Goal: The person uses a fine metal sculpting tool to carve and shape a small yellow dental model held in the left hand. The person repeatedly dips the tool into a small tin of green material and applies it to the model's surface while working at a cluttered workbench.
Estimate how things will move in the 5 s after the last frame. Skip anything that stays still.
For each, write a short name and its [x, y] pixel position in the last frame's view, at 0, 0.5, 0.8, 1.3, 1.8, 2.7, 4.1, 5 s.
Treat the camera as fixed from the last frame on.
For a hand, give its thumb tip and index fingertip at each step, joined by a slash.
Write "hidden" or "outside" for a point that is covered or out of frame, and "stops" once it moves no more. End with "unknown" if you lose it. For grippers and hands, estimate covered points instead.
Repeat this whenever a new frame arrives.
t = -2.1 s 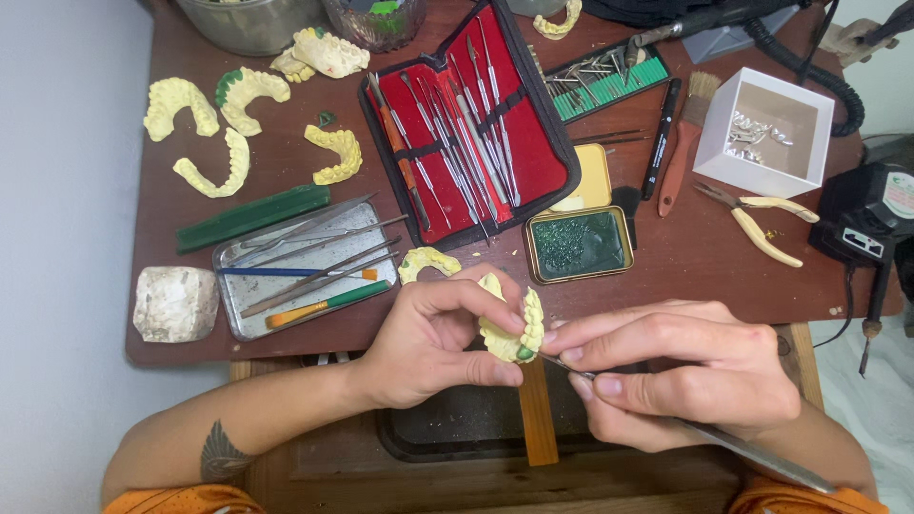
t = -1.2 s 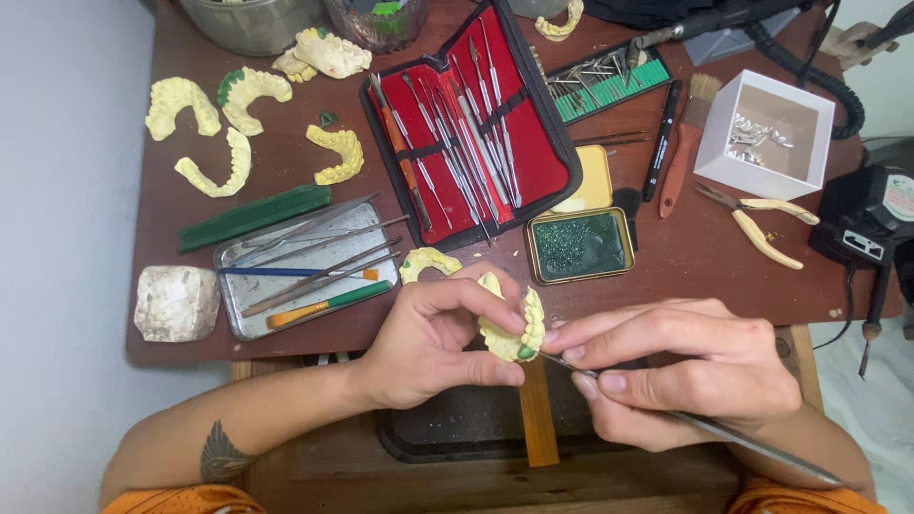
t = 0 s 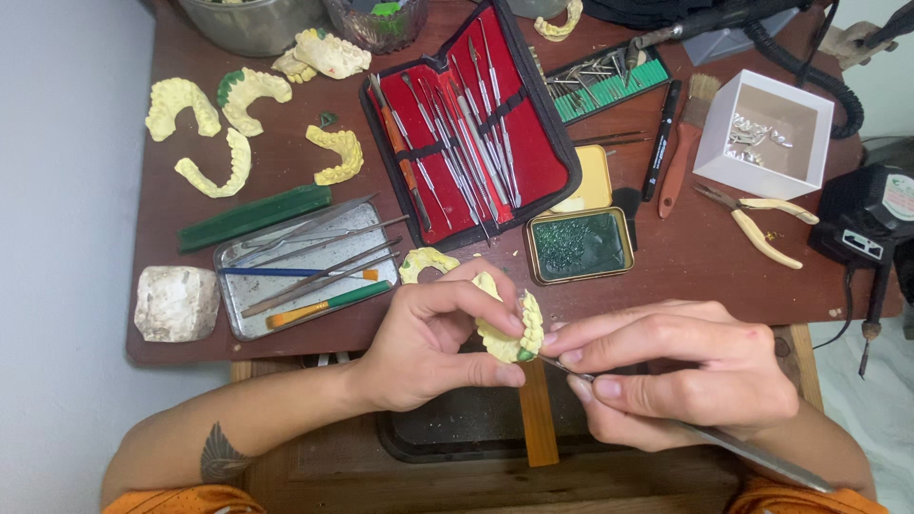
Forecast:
yellow dental model with a green wax tooth: [511, 330] [510, 330] [492, 329] [485, 349] stops
flat-handled metal scalpel: [688, 425] [688, 415] [686, 406] [683, 415] [679, 420] [681, 438] [681, 427] [685, 412]
left hand: [515, 383]/[516, 333] [515, 384]/[515, 331] [516, 380]/[496, 259] [521, 373]/[497, 310] [520, 371]/[498, 312] [524, 375]/[504, 306] [522, 374]/[502, 309] [521, 360]/[501, 308]

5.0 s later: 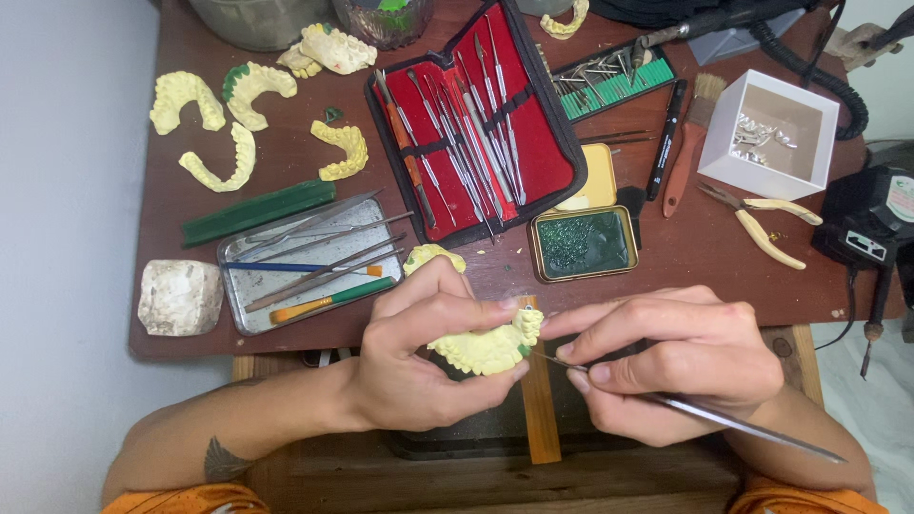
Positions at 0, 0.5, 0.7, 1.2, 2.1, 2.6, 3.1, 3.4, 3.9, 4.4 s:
yellow dental model with a green wax tooth: [488, 347] [522, 311] [532, 350] [531, 375] [530, 383] [531, 386] [531, 381] stops
flat-handled metal scalpel: [691, 408] [752, 297] [716, 214] hidden hidden hidden hidden hidden hidden hidden
left hand: [525, 356]/[506, 304] [536, 350]/[509, 322] [538, 390]/[520, 360] [546, 377]/[528, 374] [542, 423]/[543, 386] [545, 435]/[547, 389] [544, 429]/[547, 385] stops
right hand: [571, 367]/[602, 381] [632, 248]/[670, 250] [614, 146]/[645, 172] [465, 114]/[483, 114] [482, 212]/[477, 192] [488, 202]/[485, 184] [503, 186]/[488, 176] [511, 166]/[494, 161] [510, 171]/[494, 179] [504, 200]/[499, 181]

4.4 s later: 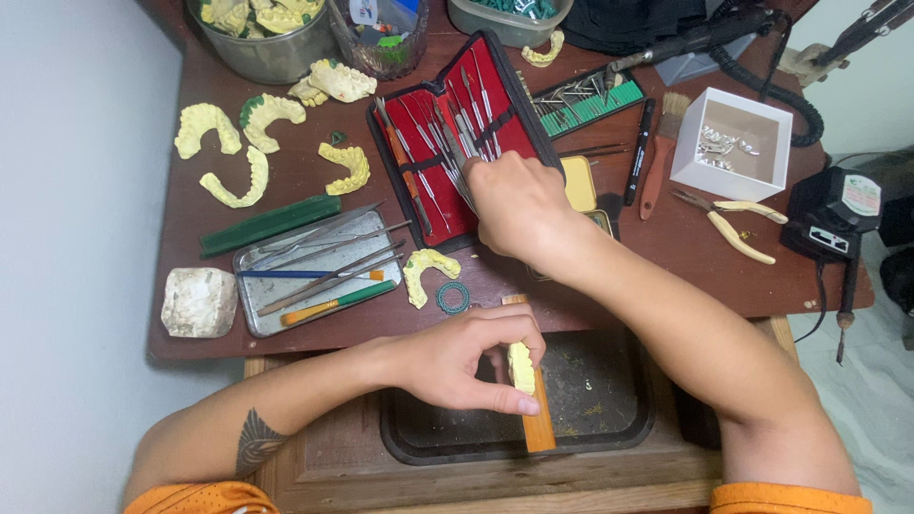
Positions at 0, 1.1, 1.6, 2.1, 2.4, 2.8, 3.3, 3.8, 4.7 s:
yellow dental model with a green wax tooth: [521, 367] [520, 361] [518, 362] [489, 301] [491, 310] [486, 321] [487, 322] [491, 331] [481, 324]
thin double-ended metal sculpting tool: hidden hidden hidden [645, 150] [695, 300] [631, 342] [652, 378] [662, 376] [642, 359]
left hand: [535, 411]/[536, 371] [533, 400]/[535, 361] [533, 401]/[532, 364] [481, 291]/[499, 289] [473, 289]/[499, 303] [515, 357]/[495, 305] [521, 333]/[505, 288] [524, 346]/[509, 283] [509, 352]/[493, 306]
right hand: [494, 210]/[489, 194] [508, 202]/[515, 174] [513, 145]/[499, 131] [666, 100]/[674, 82] [663, 292]/[616, 308] [553, 332]/[577, 310] [547, 352]/[575, 352] [546, 353]/[579, 355] [550, 354]/[577, 348]

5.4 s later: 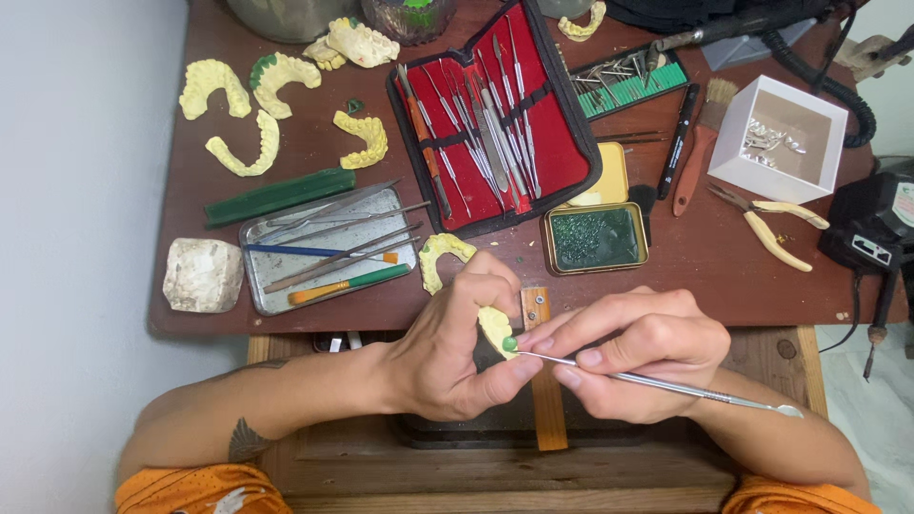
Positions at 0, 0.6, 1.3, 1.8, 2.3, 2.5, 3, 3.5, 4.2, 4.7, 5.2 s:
thin double-ended metal sculpting tool: [660, 383] [633, 395] [638, 394] [635, 383] [649, 399] [638, 415] [612, 416] [654, 393] [651, 391] [657, 392] [670, 390]
left hand: [531, 360]/[512, 311] [525, 364]/[505, 319] [531, 369]/[510, 315] [528, 366]/[513, 312] [530, 373]/[513, 308] [533, 373]/[513, 308] [529, 360]/[511, 302] [530, 379]/[515, 310] [534, 420]/[525, 323] [539, 408]/[531, 321] [544, 380]/[528, 305]
right hand: [554, 373]/[588, 367] [526, 375]/[577, 379] [540, 379]/[585, 378] [549, 368]/[589, 365] [548, 371]/[590, 375] [547, 381]/[579, 384] [534, 384]/[562, 383] [552, 369]/[590, 372] [560, 382]/[592, 372] [557, 379]/[589, 373] [566, 371]/[598, 368]

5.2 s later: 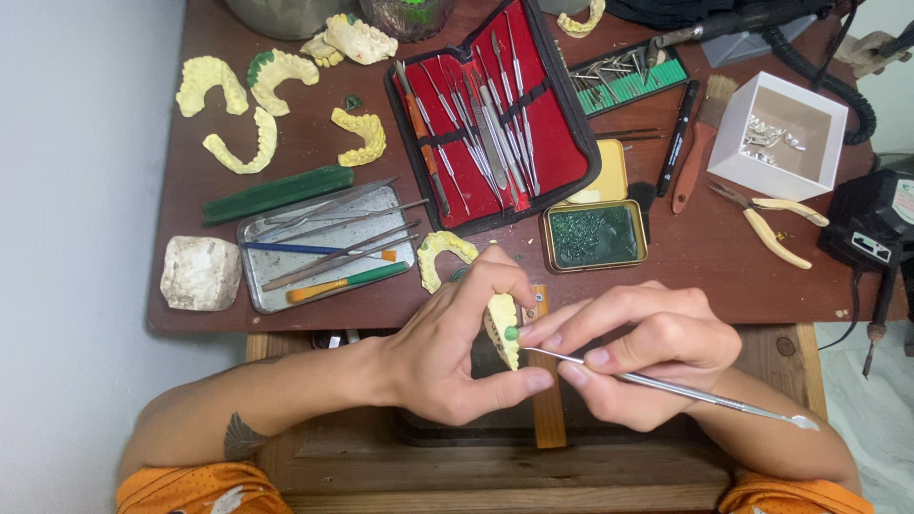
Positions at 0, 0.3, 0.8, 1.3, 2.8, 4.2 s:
yellow dental model with a green wax tooth: [503, 330] [502, 332] [504, 332] [541, 319] [522, 359] [508, 369]
thin double-ended metal sculpting tool: [668, 387] [670, 383] [677, 377] [657, 329] [720, 352] [720, 362]
left hand: [542, 378]/[526, 302] [533, 354]/[527, 303] [536, 356]/[528, 299] [507, 304]/[547, 247] [514, 329]/[539, 294] [520, 340]/[551, 318]
right hand: [565, 369]/[596, 365] [558, 363]/[596, 365] [562, 364]/[597, 365] [534, 305]/[616, 307] [596, 348]/[619, 337] [582, 367]/[619, 361]

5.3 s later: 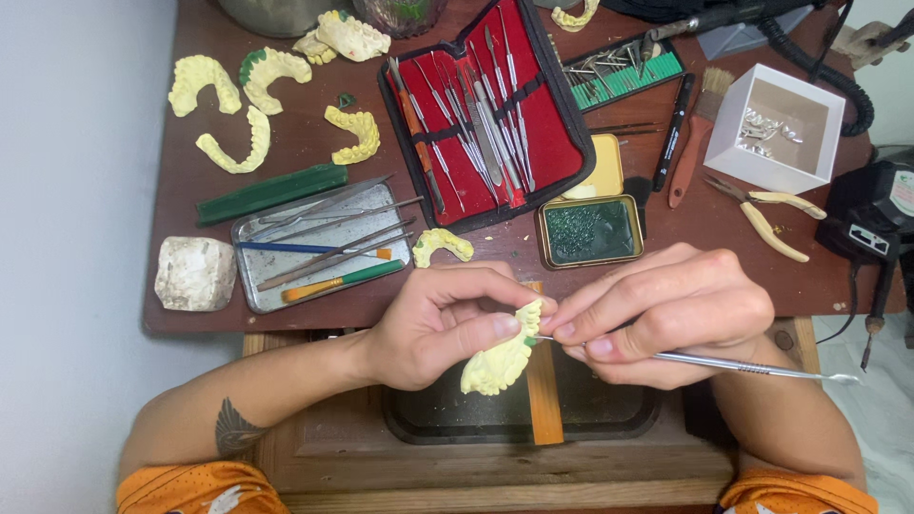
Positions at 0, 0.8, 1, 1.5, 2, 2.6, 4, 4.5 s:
yellow dental model with a green wax tooth: [504, 357] [506, 354] [510, 346] [519, 360] [522, 359] [518, 353] [524, 357] [526, 348]
thin double-ended metal sculpting tool: [697, 360] [705, 349] [711, 345] [707, 361] [700, 382] [682, 383] [698, 392] [658, 420]
left hand: [513, 324]/[539, 304] [515, 323]/[543, 301] [508, 312]/[536, 284] [514, 329]/[532, 293] [514, 331]/[531, 291] [510, 321]/[526, 288] [513, 327]/[527, 290] [510, 320]/[515, 280]
right hand: [574, 359]/[610, 355] [574, 353]/[608, 348] [586, 338]/[622, 338] [575, 357]/[608, 352] [583, 357]/[603, 357] [577, 354]/[597, 362] [574, 364]/[598, 366] [578, 384]/[570, 364]

